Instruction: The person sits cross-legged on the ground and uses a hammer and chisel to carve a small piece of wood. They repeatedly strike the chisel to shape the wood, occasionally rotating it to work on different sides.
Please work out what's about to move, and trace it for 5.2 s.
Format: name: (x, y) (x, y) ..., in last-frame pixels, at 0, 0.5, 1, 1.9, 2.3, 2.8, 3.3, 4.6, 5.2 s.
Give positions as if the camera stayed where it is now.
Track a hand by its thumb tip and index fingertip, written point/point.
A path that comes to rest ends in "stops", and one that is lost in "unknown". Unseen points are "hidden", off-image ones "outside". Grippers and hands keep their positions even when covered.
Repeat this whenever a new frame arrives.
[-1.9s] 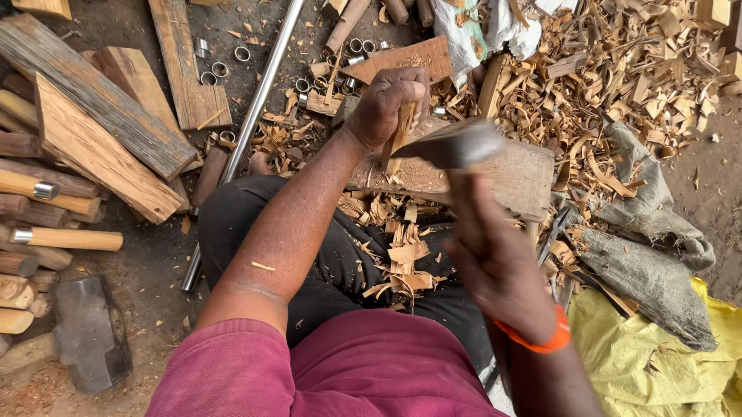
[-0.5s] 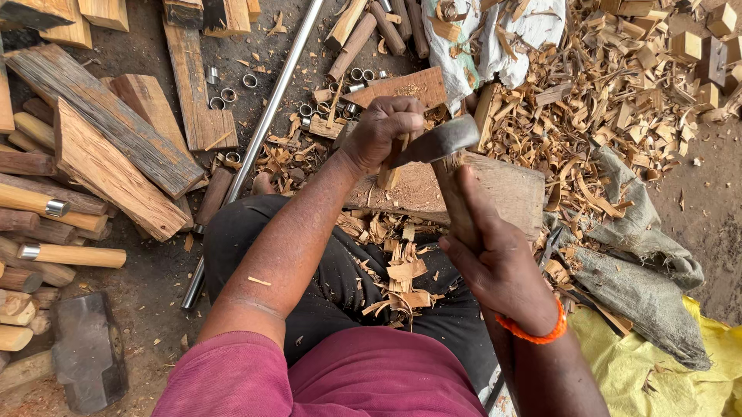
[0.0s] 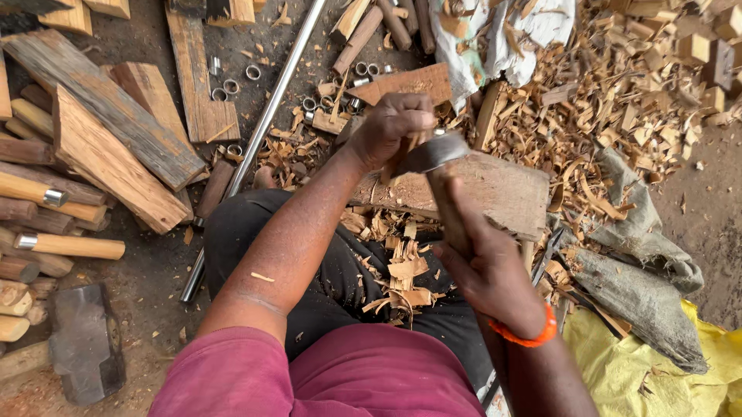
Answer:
adze hammer with long wooden handle: (442, 185) (465, 178) (455, 192) (440, 193) (423, 199) (432, 197) (505, 187) (437, 194) (479, 191)
left hand: (425, 119)/(411, 130) (430, 118)/(418, 131) (426, 112)/(417, 125) (424, 112)/(417, 124) (421, 105)/(411, 119) (421, 99)/(411, 116) (424, 115)/(413, 131) stops
right hand: (440, 246)/(462, 173) (453, 244)/(485, 164) (448, 254)/(473, 184) (438, 258)/(454, 191) (429, 252)/(437, 182) (428, 251)/(442, 182) (480, 251)/(522, 177) (435, 252)/(452, 184) (463, 256)/(493, 188)

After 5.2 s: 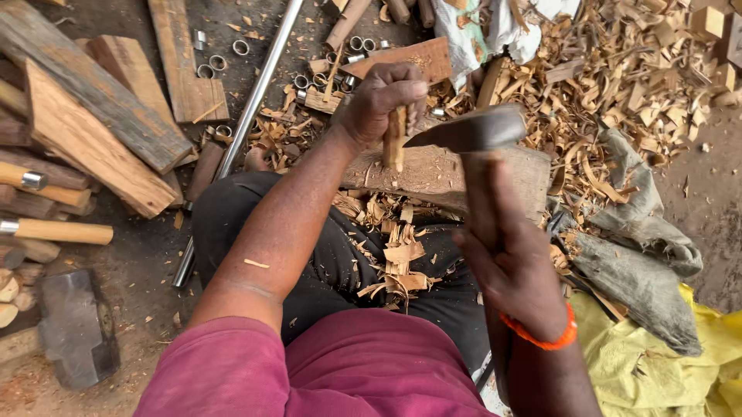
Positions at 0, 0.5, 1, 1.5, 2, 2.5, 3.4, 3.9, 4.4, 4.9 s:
adze hammer with long wooden handle: (479, 174) (469, 178) (451, 173) (440, 172) (468, 171) (446, 167) (459, 164) (440, 167) (436, 168) (490, 177)
small carved wooden handle piece: (395, 134) (394, 129) (395, 127) (391, 125) (395, 128) (392, 124) (393, 123) (398, 121) (397, 119) (390, 134)
left hand: (420, 90)/(406, 108) (417, 85)/(402, 103) (410, 67)/(401, 94) (400, 54)/(402, 95) (408, 66)/(401, 107) (408, 62)/(399, 107) (401, 56)/(397, 96) (411, 62)/(406, 102) (406, 53)/(407, 98) (401, 49)/(397, 108)
right hand: (461, 241)/(494, 170) (453, 241)/(485, 169) (447, 242)/(470, 177) (437, 231)/(459, 168) (450, 231)/(481, 153) (447, 231)/(470, 162) (448, 226)/(480, 154) (443, 230)/(461, 160) (437, 231)/(455, 164) (472, 243)/(511, 171)

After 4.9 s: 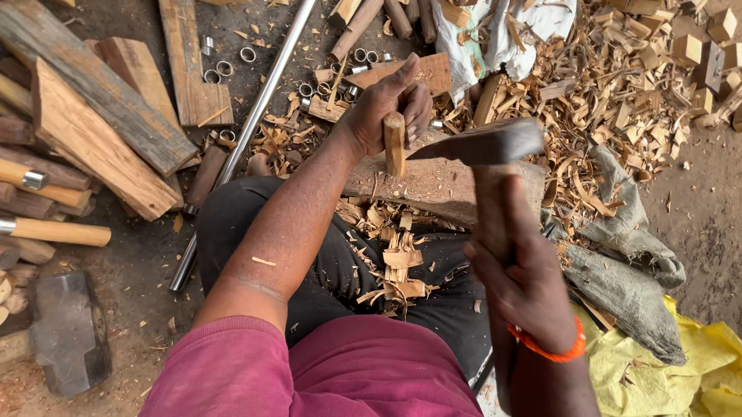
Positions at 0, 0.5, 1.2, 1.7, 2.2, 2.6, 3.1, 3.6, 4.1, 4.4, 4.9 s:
adze hammer with long wooden handle: (492, 188) (481, 185) (446, 182) (443, 182) (467, 199) (465, 192) (449, 180) (445, 186) (452, 195) (444, 196) (442, 196)
small carved wooden handle piece: (394, 144) (394, 144) (399, 137) (402, 138) (391, 130) (398, 136) (410, 139) (416, 138) (402, 144) (435, 67) (432, 78)
left hand: (408, 63)/(401, 119) (411, 65)/(402, 118) (407, 60)/(407, 110) (412, 61)/(413, 108) (376, 42)/(397, 88) (406, 66)/(405, 108) (439, 97)/(427, 123) (442, 102)/(427, 127) (421, 107)/(397, 97) (414, 78)/(413, 48) (419, 124)/(440, 72)
right hand: (473, 251)/(512, 182) (465, 251)/(498, 184) (442, 237)/(466, 167) (439, 243)/(460, 174) (450, 242)/(488, 192) (447, 241)/(482, 180) (446, 233)/(472, 163) (439, 239)/(464, 170) (442, 246)/(466, 188) (431, 243)/(458, 187) (427, 239)/(456, 181)

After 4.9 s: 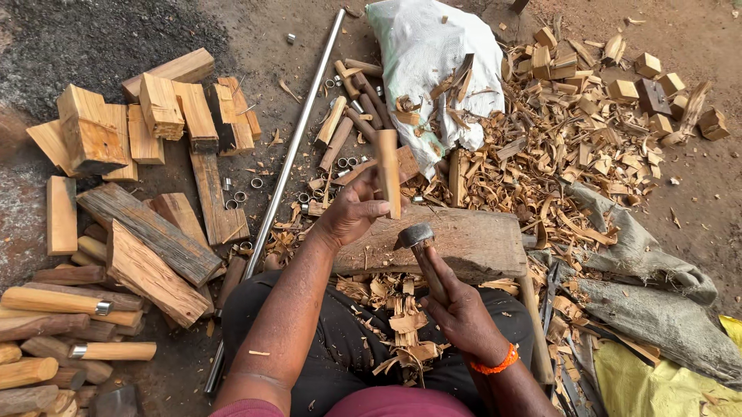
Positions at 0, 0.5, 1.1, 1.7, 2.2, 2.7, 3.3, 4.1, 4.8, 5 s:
adze hammer with long wooden handle: (425, 262) (425, 260) (474, 245) (469, 237) (472, 235) (495, 247) (605, 306) stops
small carved wooden handle piece: (388, 174) (394, 205) (370, 206) (380, 296) (285, 162) (540, 312) outside outside outside outside
left hand: (385, 209)/(396, 168) (405, 225)/(410, 217) (382, 221)/(369, 203) (393, 319)/(389, 305) (307, 165)/(290, 165) (570, 332)/(600, 234) outside outside outside outside
right hand: (425, 303)/(434, 246) (423, 304)/(433, 247) (472, 271)/(490, 239) (459, 268)/(480, 235) (468, 264)/(482, 236) (592, 339)/(655, 229) outside outside (683, 335)/(677, 275) (731, 383)/(712, 286)

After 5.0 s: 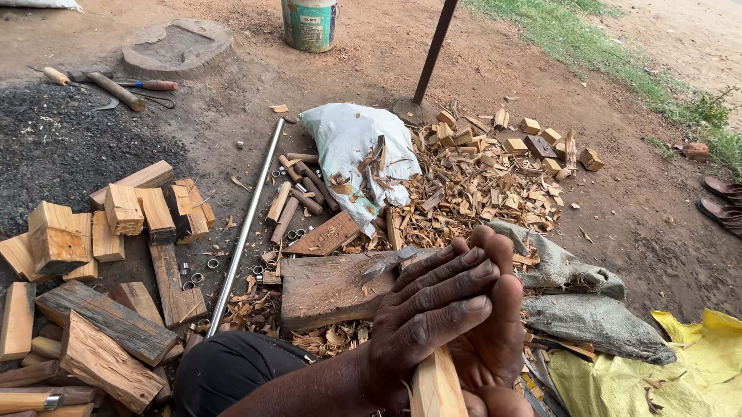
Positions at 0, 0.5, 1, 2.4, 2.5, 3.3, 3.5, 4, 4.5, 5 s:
adze hammer with long wooden handle: (399, 262) (410, 282) (453, 273) (396, 287) stops
small carved wooden handle piece: (437, 385) (301, 295) (344, 270) (307, 271) (320, 265) (290, 268) (283, 265) (292, 261) (295, 256) (296, 264)
left hand: (463, 375)/(482, 302) (317, 300)/(309, 304) (357, 272)/(336, 259) (301, 241)/(319, 247) (340, 269)/(326, 263) (312, 244)/(306, 253) (300, 243)/(299, 248) (313, 248)/(309, 252) (317, 247)/(310, 254) (324, 250)/(318, 253)
right hand: (522, 312)/(502, 253) (410, 336)/(423, 290) (447, 335)/(462, 279) (399, 328)/(413, 284) (413, 335)/(416, 294) (413, 308)/(429, 311) (406, 322)/(424, 328) (400, 325)/(420, 328) stops

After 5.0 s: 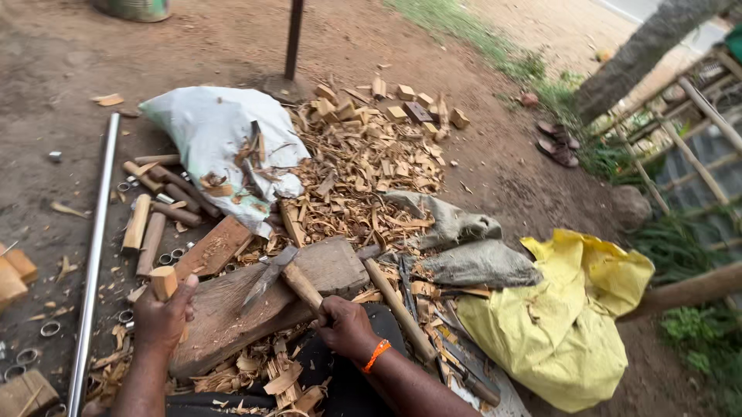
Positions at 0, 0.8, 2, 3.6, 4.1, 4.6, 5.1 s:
small carved wooden handle piece: (168, 294) (182, 284) (197, 283) (186, 281) (187, 281) (188, 282) (177, 290)
left hand: (203, 269)/(197, 273) (211, 274)/(201, 277) (226, 279)/(204, 273) (212, 277)/(201, 279) (213, 278)/(201, 281) (214, 280)/(202, 280) (146, 273)/(194, 269)

